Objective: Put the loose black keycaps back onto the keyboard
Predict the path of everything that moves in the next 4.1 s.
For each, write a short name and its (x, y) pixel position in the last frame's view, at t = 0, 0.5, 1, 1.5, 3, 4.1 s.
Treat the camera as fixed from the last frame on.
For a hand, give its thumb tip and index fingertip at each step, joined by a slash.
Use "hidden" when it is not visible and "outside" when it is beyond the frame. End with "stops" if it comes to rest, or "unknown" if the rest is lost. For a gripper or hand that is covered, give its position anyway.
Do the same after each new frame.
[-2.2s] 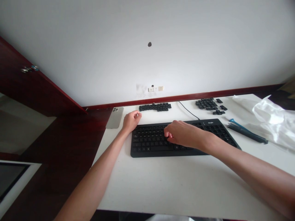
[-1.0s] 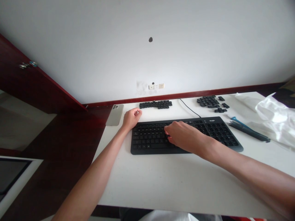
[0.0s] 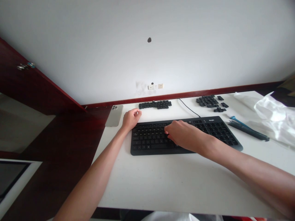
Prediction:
black keycap: (159, 107) (159, 107) (159, 107) (159, 107) (159, 112) (155, 119)
right hand: (172, 133)/(172, 137) (172, 132)/(171, 137) (168, 137)/(168, 135) (171, 134)/(165, 131) (166, 115)/(158, 111) (167, 116)/(162, 117)

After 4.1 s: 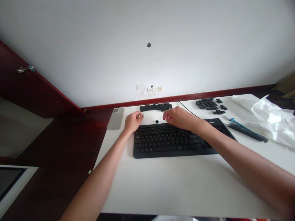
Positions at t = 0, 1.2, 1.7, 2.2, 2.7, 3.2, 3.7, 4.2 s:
right hand: (169, 119)/(164, 120) (171, 136)/(162, 134) (170, 136)/(164, 136) (168, 133)/(166, 131) (173, 132)/(166, 128) (170, 132)/(167, 131) (172, 132)/(169, 133) (175, 131)/(170, 131)

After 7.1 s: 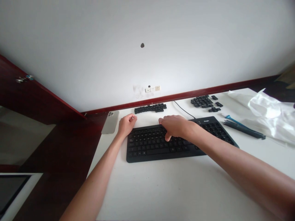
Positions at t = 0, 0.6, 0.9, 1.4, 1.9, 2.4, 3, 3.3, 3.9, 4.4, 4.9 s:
right hand: (169, 140)/(162, 126) (163, 114)/(159, 105) (163, 117)/(157, 109) (162, 114)/(158, 113) (162, 114)/(157, 115) (171, 140)/(169, 139) (172, 142)/(172, 141) (171, 142)/(172, 142) (171, 142)/(171, 141) (170, 138)/(171, 140) (171, 139)/(172, 140)

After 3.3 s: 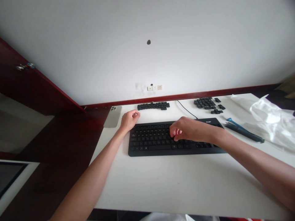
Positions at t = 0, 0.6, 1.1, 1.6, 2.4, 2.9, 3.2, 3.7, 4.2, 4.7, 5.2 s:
right hand: (174, 140)/(174, 140) (174, 139)/(173, 138) (173, 135)/(173, 137) (174, 136)/(174, 137) (176, 138)/(172, 138) (175, 136)/(172, 136) (175, 137)/(172, 137) (174, 137)/(174, 139) (174, 138)/(168, 123) stops

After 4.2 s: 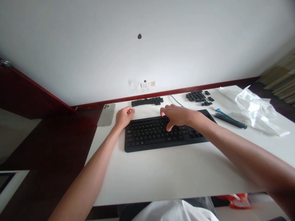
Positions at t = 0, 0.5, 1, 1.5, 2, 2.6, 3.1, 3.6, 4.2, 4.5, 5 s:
black keycap: (156, 104) (156, 104) (156, 104) (156, 104) (157, 103) (156, 110) (156, 110) (158, 117) (177, 120) (175, 128) (174, 129)
right hand: (169, 131)/(162, 118) (169, 131)/(161, 118) (168, 130)/(161, 119) (166, 126)/(163, 116) (166, 110)/(158, 101) (161, 109)/(156, 106) (155, 112)/(153, 111) (161, 119)/(155, 117) (179, 122)/(176, 118) (176, 128)/(173, 127) (177, 129)/(173, 131)

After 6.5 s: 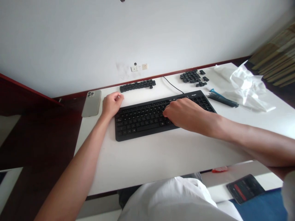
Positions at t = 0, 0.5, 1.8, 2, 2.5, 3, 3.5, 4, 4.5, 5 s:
black keycap: (151, 87) (151, 87) (151, 87) (151, 87) (151, 87) (151, 87) (151, 87) (151, 88) (155, 92) (172, 101)
left hand: (123, 97)/(123, 100) (123, 97)/(122, 101) (157, 137)/(160, 105) (154, 137)/(159, 106) unknown
right hand: (175, 114)/(175, 121) (170, 110)/(165, 113) (176, 109)/(168, 101) (184, 108)/(169, 101) (185, 109)/(167, 101) (180, 112)/(167, 100) (165, 93)/(156, 84) (162, 92)/(152, 85) (155, 93)/(150, 90) (173, 101)/(167, 97)

